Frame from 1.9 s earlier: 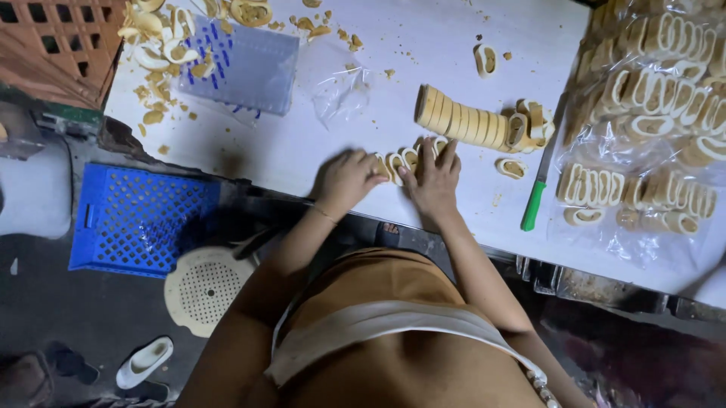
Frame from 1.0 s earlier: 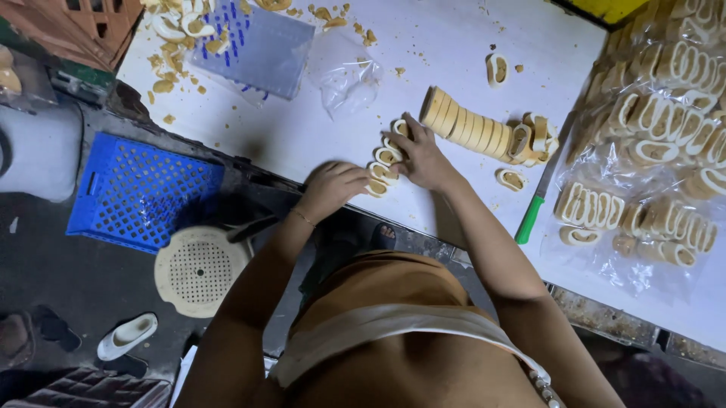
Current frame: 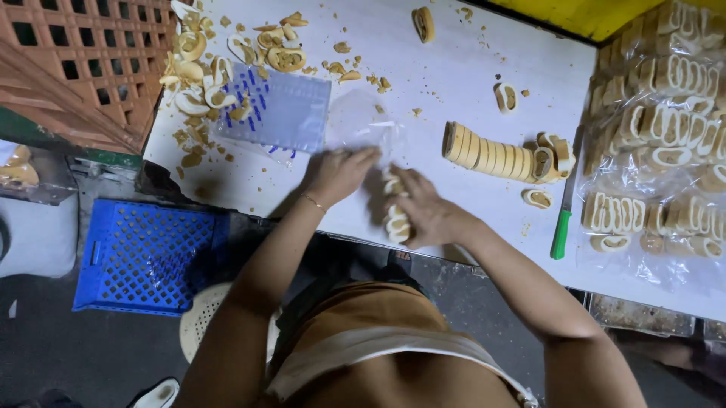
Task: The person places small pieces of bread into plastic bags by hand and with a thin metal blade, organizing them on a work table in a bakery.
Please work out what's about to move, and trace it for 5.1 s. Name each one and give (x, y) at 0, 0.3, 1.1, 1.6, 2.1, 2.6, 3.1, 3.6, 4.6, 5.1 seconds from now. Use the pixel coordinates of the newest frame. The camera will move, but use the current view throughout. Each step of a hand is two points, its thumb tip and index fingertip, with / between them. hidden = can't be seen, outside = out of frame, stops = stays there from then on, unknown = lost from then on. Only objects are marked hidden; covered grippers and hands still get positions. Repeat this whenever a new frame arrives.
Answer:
clear plastic bag: (365, 127) (352, 122) (368, 117) (374, 140) (352, 155) (354, 134) (364, 137) (506, 182) (616, 227) (616, 227)
row of bread slices: (395, 206) (365, 188) (375, 132) (380, 133) (353, 164) (357, 144) (364, 141) (500, 179) (620, 211) (620, 211)
oval bread slice: (423, 25) (423, 25) (423, 25) (423, 25) (419, 26) (356, 119) (362, 140) (510, 178) (615, 239) (615, 239)
clear plastic bag: hidden hidden hidden hidden hidden hidden hidden (290, 111) (527, 226) (496, 237)
left hand: (363, 164)/(376, 154) (342, 171)/(350, 146) (352, 159)/(351, 160) (351, 199)/(344, 205) (339, 136)/(358, 132) (344, 140)/(349, 111) (338, 119)/(348, 118) (278, 121)/(276, 119) (518, 223)/(512, 216) (482, 256)/(477, 262)
right hand: (409, 249)/(383, 204) (377, 225)/(353, 183) (356, 158)/(375, 127) (358, 153)/(365, 141) (413, 64)/(409, 56) (378, 135)/(375, 119) (387, 123)/(393, 116) (540, 191)/(537, 176) (566, 224)/(569, 223) (513, 186)/(505, 185)

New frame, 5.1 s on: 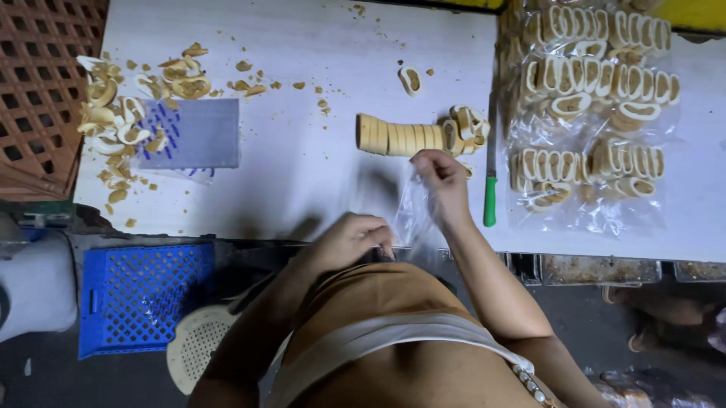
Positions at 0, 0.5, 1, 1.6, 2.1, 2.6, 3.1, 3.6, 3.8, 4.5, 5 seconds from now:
clear plastic bag: (413, 215) (313, 163) (274, 136) stops
row of bread slices: (385, 136) (385, 136) (379, 126) (369, 173) (380, 168) (378, 174) (368, 186) (359, 194) (361, 192) (362, 191) (349, 186)
oval bread slice: hidden hidden hidden hidden hidden hidden hidden (387, 177) (389, 175) (407, 185) (407, 185)
left hand: (390, 237)/(391, 243) (285, 158)/(296, 144) (352, 180)/(360, 179) (378, 200)/(349, 152) (377, 204)/(345, 157) (378, 203)/(348, 161) (343, 224)/(351, 210) (332, 221)/(344, 207) (323, 216)/(338, 204) (342, 225)/(355, 209) (334, 199)/(331, 201)
right hand: (416, 162)/(412, 162) (344, 183)/(343, 178) (387, 159)/(366, 115) (366, 192)/(380, 166) (375, 182)/(394, 158) (393, 164)/(402, 160) (398, 170)/(411, 163) (417, 172)/(428, 170) (414, 176)/(417, 173) (388, 166)/(381, 147) (358, 223)/(338, 175)

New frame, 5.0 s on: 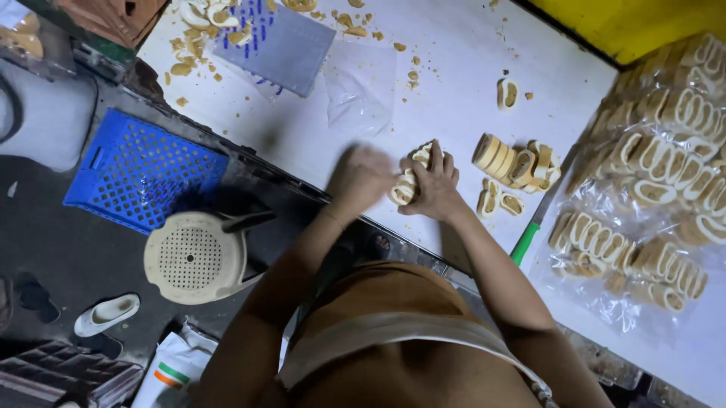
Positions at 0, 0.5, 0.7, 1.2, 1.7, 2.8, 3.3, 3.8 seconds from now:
clear plastic bag: (361, 91) (369, 107) (372, 104) (381, 99) (381, 114) (380, 161) (389, 155) (432, 206)
row of bread slices: (412, 176) (359, 175) (361, 165) (367, 127) (379, 109) (374, 169) (386, 161) (426, 212)
oval bread slice: (488, 198) (488, 198) (488, 198) (488, 198) (488, 198) (401, 147) (385, 150) (450, 198)
left hand: (395, 182)/(390, 182) (352, 155)/(368, 128) (346, 143)/(354, 126) (345, 128)/(339, 134) (341, 164)/(336, 169) (365, 148)/(387, 130) (380, 139)/(382, 133) (444, 180)/(444, 178)
right hand: (404, 214)/(406, 161) (372, 210)/(342, 172) (370, 204)/(349, 158) (352, 160)/(367, 120) (347, 130)/(362, 121) (406, 164)/(418, 149) (404, 142)/(405, 128) (442, 215)/(450, 209)

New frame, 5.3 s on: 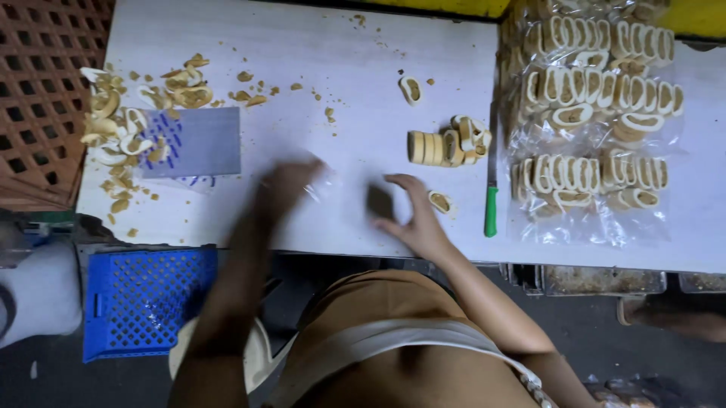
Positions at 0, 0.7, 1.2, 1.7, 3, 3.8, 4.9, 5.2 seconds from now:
clear plastic bag: (309, 181) (334, 200) (280, 117) (293, 149) stops
row of bread slices: (427, 148) (427, 148) (431, 145) (398, 167) (360, 199) (365, 192) (346, 213) (354, 213)
browned oval bread slice: hidden hidden hidden hidden hidden (364, 172) (345, 182) (345, 182)
left hand: (296, 158)/(297, 157) (330, 171)/(332, 170) (306, 170)/(310, 151) (383, 181)/(387, 175) (348, 226)/(343, 196) (347, 227)/(361, 222) (333, 211)/(331, 196) (339, 218)/(337, 206)
right hand: (375, 222)/(388, 178) (358, 187)/(354, 186) (399, 187)/(379, 140) (400, 195)/(395, 146) (418, 158)/(405, 147) (351, 241)/(346, 185) (349, 243)/(337, 229) (361, 232)/(355, 215)

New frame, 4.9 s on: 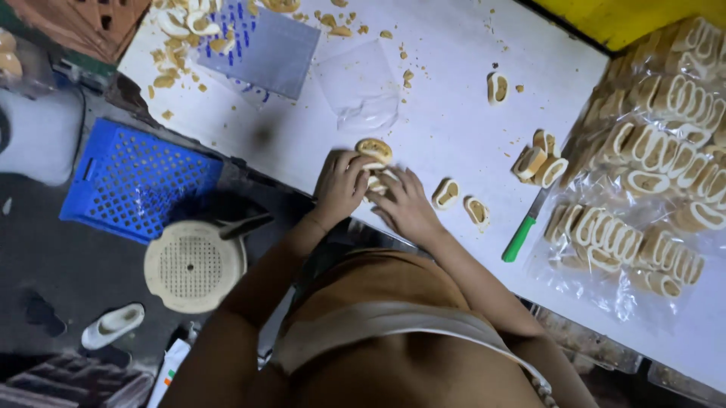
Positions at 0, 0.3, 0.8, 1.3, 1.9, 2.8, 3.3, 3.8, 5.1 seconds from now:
clear plastic bag: (358, 88) (358, 88) (358, 88) (358, 88) (358, 88) (358, 88) (358, 88) (346, 97) (332, 123)
row of bread slices: (378, 181) (383, 184) (393, 208) (387, 197) (415, 206) (416, 214) (420, 194) (384, 194) (345, 113)
oval bread slice: (446, 193) (446, 193) (446, 193) (446, 193) (446, 193) (429, 217) (417, 196) (370, 194) (334, 109)
pair of bread slices: (529, 163) (529, 163) (529, 163) (529, 163) (540, 171) (451, 196) (435, 185) (390, 166) (362, 108)
left hand: (371, 176)/(375, 160) (373, 184)/(375, 172) (369, 226)/(416, 183) (381, 221)/(405, 176) (418, 222)/(418, 179) (381, 227)/(402, 224) (397, 220)/(411, 218) (349, 123)/(359, 116) (326, 181)/(317, 188)
right hand: (374, 212)/(370, 194) (389, 206)/(391, 187) (409, 219)/(423, 218) (402, 205)/(409, 192) (514, 186)/(546, 162) (443, 207)/(463, 185) (389, 237)/(412, 181) (378, 227)/(381, 175) (329, 134)/(340, 114)

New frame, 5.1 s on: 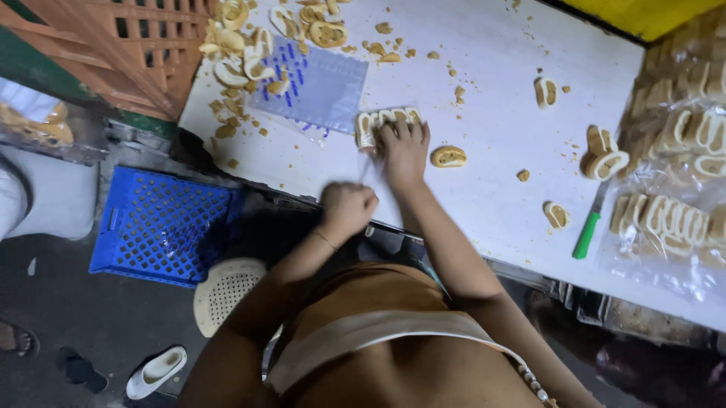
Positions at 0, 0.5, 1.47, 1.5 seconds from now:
clear plastic bag: (383, 138) (392, 131) (669, 234) (673, 239)
row of bread slices: (388, 127) (390, 141) (680, 228) (685, 231)
browned oval bread slice: (448, 156) (439, 171) (663, 266) (662, 262)
oval bread slice: (388, 125) (398, 144) outside outside
pair of bread slices: (408, 120) (414, 144) outside outside
left hand: (375, 195)/(366, 202) (380, 115)/(396, 99) (504, 198)/(512, 183) (497, 201)/(506, 186)
right hand: (373, 149)/(384, 128) (445, 173)/(452, 159) (687, 275)/(681, 269) (684, 278)/(677, 273)

